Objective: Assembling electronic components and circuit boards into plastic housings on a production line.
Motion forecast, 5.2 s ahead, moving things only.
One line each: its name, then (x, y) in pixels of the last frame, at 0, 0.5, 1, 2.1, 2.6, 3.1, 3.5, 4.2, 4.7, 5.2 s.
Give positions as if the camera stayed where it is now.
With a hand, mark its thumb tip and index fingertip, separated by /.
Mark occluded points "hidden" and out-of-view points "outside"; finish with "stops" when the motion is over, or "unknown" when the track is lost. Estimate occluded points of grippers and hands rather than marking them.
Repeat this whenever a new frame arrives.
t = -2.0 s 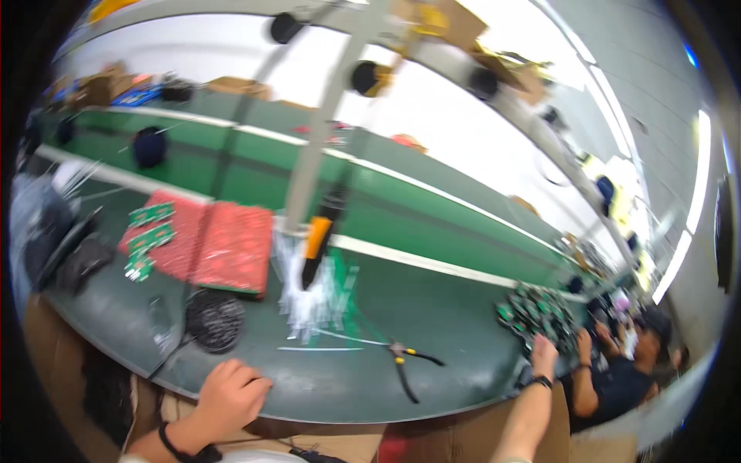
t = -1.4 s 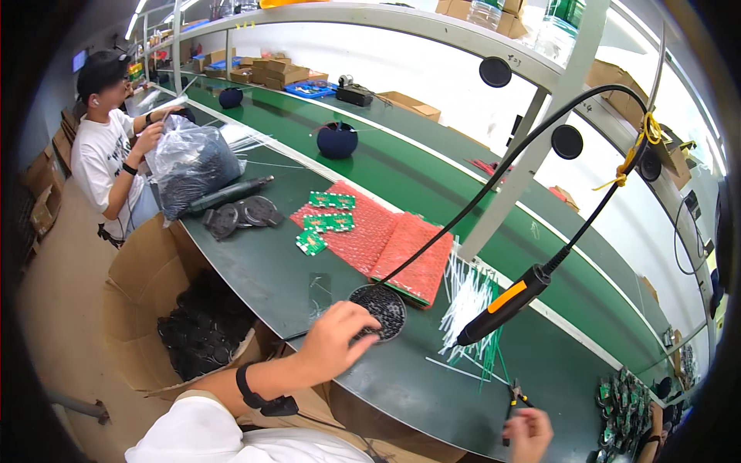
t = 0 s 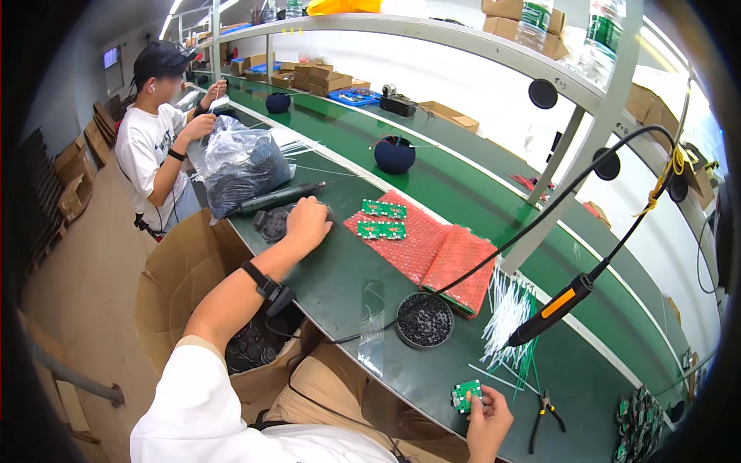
small green circuit board: (467, 396) (477, 407) (461, 402) (454, 398) (446, 400) (441, 401) (449, 399) (445, 399) hidden hidden
round black plastic housing: (323, 211) (443, 392) (447, 408) (450, 396) (445, 398) (445, 398) (450, 396) (443, 398) (464, 392) (463, 395)
left hand: (329, 225)/(324, 215) (411, 418)/(428, 407) (455, 401)/(466, 382) (428, 422)/(454, 379) (417, 426)/(451, 398) (413, 420)/(444, 399) (425, 425)/(450, 392) (417, 419)/(447, 394) (445, 402)/(462, 382) (447, 401)/(464, 386)
right hand: (479, 397)/(486, 389) (486, 412)/(490, 403) (460, 412)/(478, 396) (473, 397)/(473, 386) (461, 401)/(465, 391) (457, 407)/(463, 394) (459, 403)/(469, 388) (451, 403)/(458, 390) (459, 403)/(468, 389) (454, 402)/(464, 390)

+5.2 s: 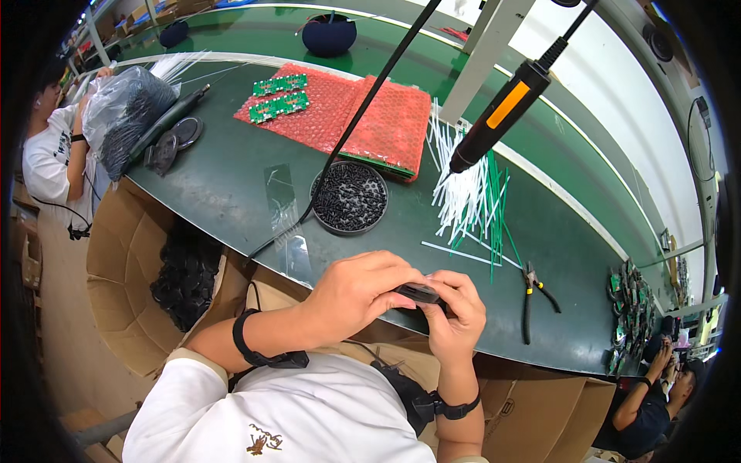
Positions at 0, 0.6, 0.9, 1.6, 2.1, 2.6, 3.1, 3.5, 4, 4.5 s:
left hand: (406, 301)/(421, 278) (414, 301)/(425, 277) (412, 302)/(421, 277) (407, 306)/(417, 283) (409, 305)/(423, 281) (410, 307)/(422, 288) (393, 337)/(407, 300) (394, 335)/(407, 302) (398, 338)/(406, 301) (394, 303)/(399, 277)
right hand: (417, 297)/(425, 280) (421, 297)/(430, 281) (421, 301)/(430, 285) (421, 303)/(427, 291) (418, 302)/(429, 289) (423, 301)/(433, 293) (432, 315)/(426, 298) (424, 314)/(422, 301) (427, 322)/(419, 305) (446, 316)/(441, 301)

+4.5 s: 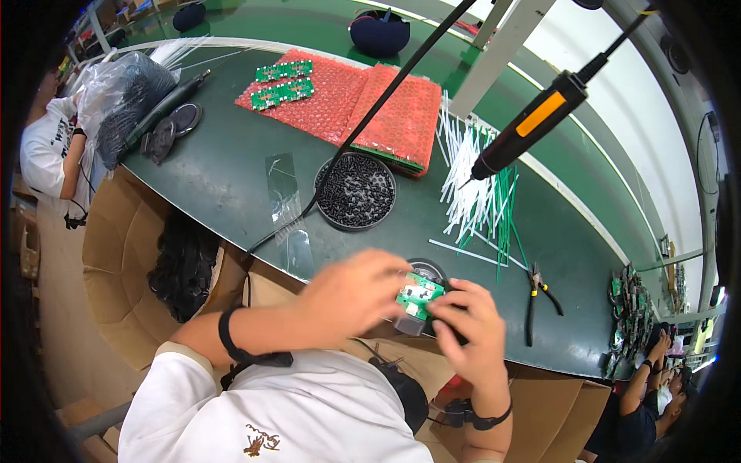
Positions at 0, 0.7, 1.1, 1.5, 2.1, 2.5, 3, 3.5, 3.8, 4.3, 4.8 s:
small green circuit board: (419, 296) (420, 304) (420, 304) (420, 304) (420, 304) (420, 304) (421, 302) (419, 299) (420, 298) (418, 299) (477, 320)
round black plastic housing: (417, 299) (417, 305) (417, 305) (417, 305) (417, 305) (417, 305) (417, 304) (416, 303) (416, 302) (417, 302) (468, 328)
black and orange electric screwdriver: (530, 124) (510, 123) (561, 229) (562, 269) (545, 274) (547, 286) (533, 269) (522, 257) (517, 266) (548, 223) (569, 109)
left hand: (398, 303)/(405, 276) (362, 197)/(355, 192) (365, 196)/(359, 189) (406, 287)/(412, 276) (406, 289)/(415, 277) (407, 289)/(417, 277) (412, 291)/(425, 271) (411, 292)/(423, 268) (412, 292)/(422, 266) (406, 305)/(423, 269) (441, 339)/(459, 313)
right hand: (451, 317)/(447, 302) (476, 118)/(494, 101) (509, 207)/(521, 195) (502, 236)/(517, 213) (483, 242)/(503, 220) (497, 253)/(517, 229) (478, 230)/(496, 218) (453, 228)/(484, 218) (449, 239)/(482, 230) (501, 235)/(532, 189) (469, 331)/(481, 310)

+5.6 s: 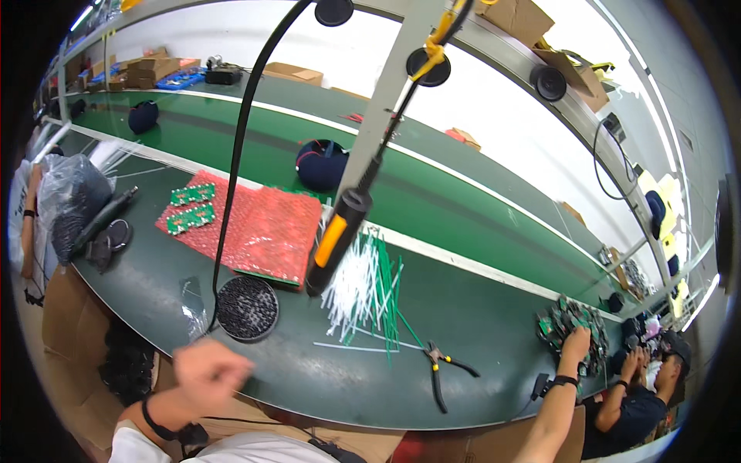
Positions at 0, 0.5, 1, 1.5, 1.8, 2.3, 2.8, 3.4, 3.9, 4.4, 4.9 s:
round navy speaker shell: (323, 166) (320, 167) (326, 164) (162, 156) (289, 390) (317, 387) (319, 391) (315, 393) (391, 360) (482, 229) (479, 221)
black and yellow cutting pliers: (440, 362) (440, 362) (440, 362) (447, 368) (455, 394) (373, 420) (371, 413) (435, 362) stops
white zip tie tail: hidden hidden hidden hidden (341, 358) (400, 389) (417, 381) (352, 346) stops
left hand: (240, 364)/(242, 368) (295, 171)/(310, 153) (315, 182)/(330, 162) (164, 221)/(139, 180) (259, 444)/(262, 433) (338, 420)/(368, 381) (349, 423)/(369, 396) (322, 296)/(319, 281) (253, 369)/(258, 358) (261, 389)/(269, 384) (261, 386)/(269, 380)
right hand: (577, 331)/(577, 331) (579, 333)/(577, 334) (568, 324)/(571, 320) (436, 380)/(460, 361) (438, 397)/(450, 385) (364, 428)/(374, 410) (364, 420)/(372, 401) (373, 416)/(398, 378) (401, 404)/(432, 370) (477, 238)/(499, 232) (504, 225)/(515, 226)

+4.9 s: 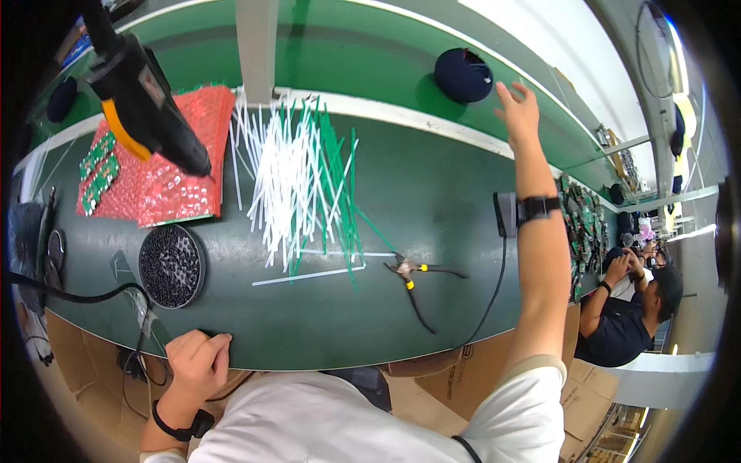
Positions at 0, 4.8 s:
right hand: (498, 83)/(512, 85) outside

